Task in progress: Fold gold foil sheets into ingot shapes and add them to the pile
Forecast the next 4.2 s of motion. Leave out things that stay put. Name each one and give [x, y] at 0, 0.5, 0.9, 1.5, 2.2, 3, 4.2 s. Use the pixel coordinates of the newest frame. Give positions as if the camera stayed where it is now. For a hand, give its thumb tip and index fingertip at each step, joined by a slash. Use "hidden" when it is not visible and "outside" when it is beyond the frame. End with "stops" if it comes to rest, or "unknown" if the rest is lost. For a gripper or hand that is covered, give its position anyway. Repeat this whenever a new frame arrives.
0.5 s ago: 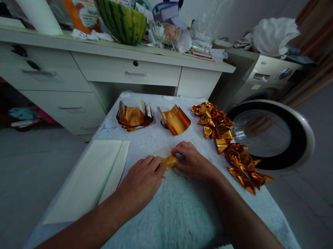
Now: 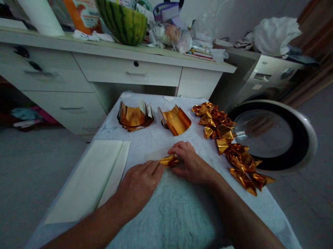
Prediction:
left hand: [151, 171]/[162, 169] [154, 167]/[161, 162] [154, 167]/[160, 164] [164, 170]/[165, 175] [165, 171]/[164, 177] [164, 171]/[163, 176] [165, 171]/[171, 170]
right hand: [175, 169]/[169, 157] [177, 165]/[171, 165] [177, 168]/[170, 170] [176, 168]/[175, 168] stops

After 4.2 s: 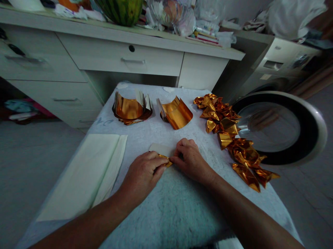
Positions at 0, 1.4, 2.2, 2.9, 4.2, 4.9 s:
folded gold foil sheet with white backing: [165, 156] [164, 155] [165, 155] [165, 156] [163, 156] [158, 147]
left hand: [164, 166]/[171, 165] [166, 165]/[171, 162] [166, 166]/[170, 163] [166, 166]/[170, 163] [154, 155]/[154, 137] [155, 150]/[152, 134]
right hand: [172, 158]/[176, 160] [170, 160]/[176, 150] [181, 158]/[176, 145] [178, 158]/[175, 143] [174, 159]/[174, 148] [179, 149]/[176, 140]

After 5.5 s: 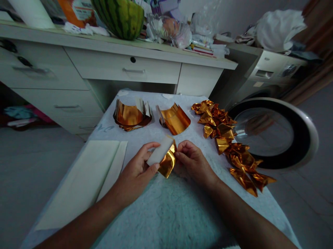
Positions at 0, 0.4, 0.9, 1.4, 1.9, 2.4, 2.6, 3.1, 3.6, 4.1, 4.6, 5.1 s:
left hand: [159, 162]/[160, 147] [156, 167]/[165, 162] [162, 178]/[172, 170] [163, 175]/[168, 175] [162, 177]/[166, 172] [161, 171]/[163, 177] [161, 171]/[163, 176] [159, 173]/[159, 174] [158, 170]/[159, 175] [157, 168]/[159, 173] stops
right hand: [174, 153]/[179, 152] [174, 157]/[169, 159] [173, 161]/[169, 159] [174, 175]/[169, 167] [170, 169]/[166, 170] [170, 169]/[168, 171] [169, 169]/[168, 171] [166, 168]/[168, 172] [166, 165]/[166, 168] [168, 163]/[169, 167] stops

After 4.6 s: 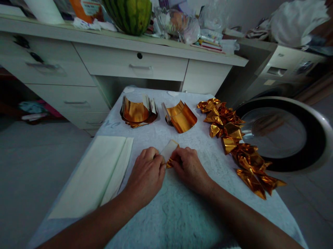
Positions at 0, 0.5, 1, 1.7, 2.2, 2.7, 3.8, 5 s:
left hand: [162, 165]/[164, 169] [161, 166]/[163, 169] [161, 165]/[169, 162] [163, 164]/[169, 161] [163, 165]/[169, 162] [163, 165]/[169, 163] [163, 165]/[170, 163] [165, 164]/[164, 139]
right hand: [175, 161]/[173, 162] [174, 162]/[172, 163] [172, 162]/[172, 164] [175, 162]/[177, 154] [172, 162]/[178, 153] [170, 161]/[177, 142] [184, 163]/[183, 144] [178, 154]/[176, 146]

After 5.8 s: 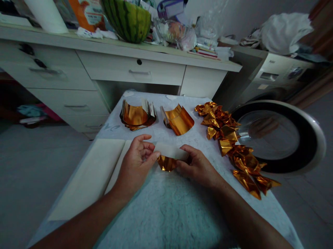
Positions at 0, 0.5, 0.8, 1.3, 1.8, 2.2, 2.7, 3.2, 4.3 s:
folded gold foil sheet with white backing: [170, 156] [169, 156] [169, 154] [167, 156] [169, 152] [164, 155] [163, 158] [165, 162] [165, 161]
left hand: [158, 152]/[151, 138] [157, 149]/[152, 140] [159, 153]/[159, 149] [159, 154]/[162, 144] [165, 159]/[165, 149] [159, 155]/[162, 144] [160, 158]/[165, 151] [159, 163]/[162, 163] [159, 173]/[162, 175]
right hand: [176, 164]/[177, 161] [174, 161]/[178, 161] [173, 158]/[176, 157] [170, 165]/[172, 161] [169, 162]/[171, 159] [181, 164]/[176, 144] [173, 170]/[165, 173] [164, 176]/[161, 177] [166, 172]/[168, 172]

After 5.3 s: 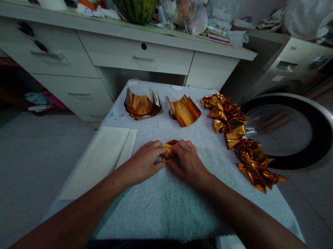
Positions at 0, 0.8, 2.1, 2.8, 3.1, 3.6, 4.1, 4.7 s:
left hand: [164, 162]/[168, 163] [161, 164]/[168, 162] [165, 157]/[164, 151] [160, 143]/[165, 144] [159, 146]/[165, 146] [163, 152]/[170, 150] [167, 167]/[171, 160] [168, 162]/[171, 161]
right hand: [170, 161]/[170, 158] [183, 161]/[177, 147] [179, 147]/[177, 148] [180, 152]/[175, 153] [179, 153]/[174, 156] [182, 160]/[173, 159] [177, 168]/[171, 159] [180, 167]/[174, 160]

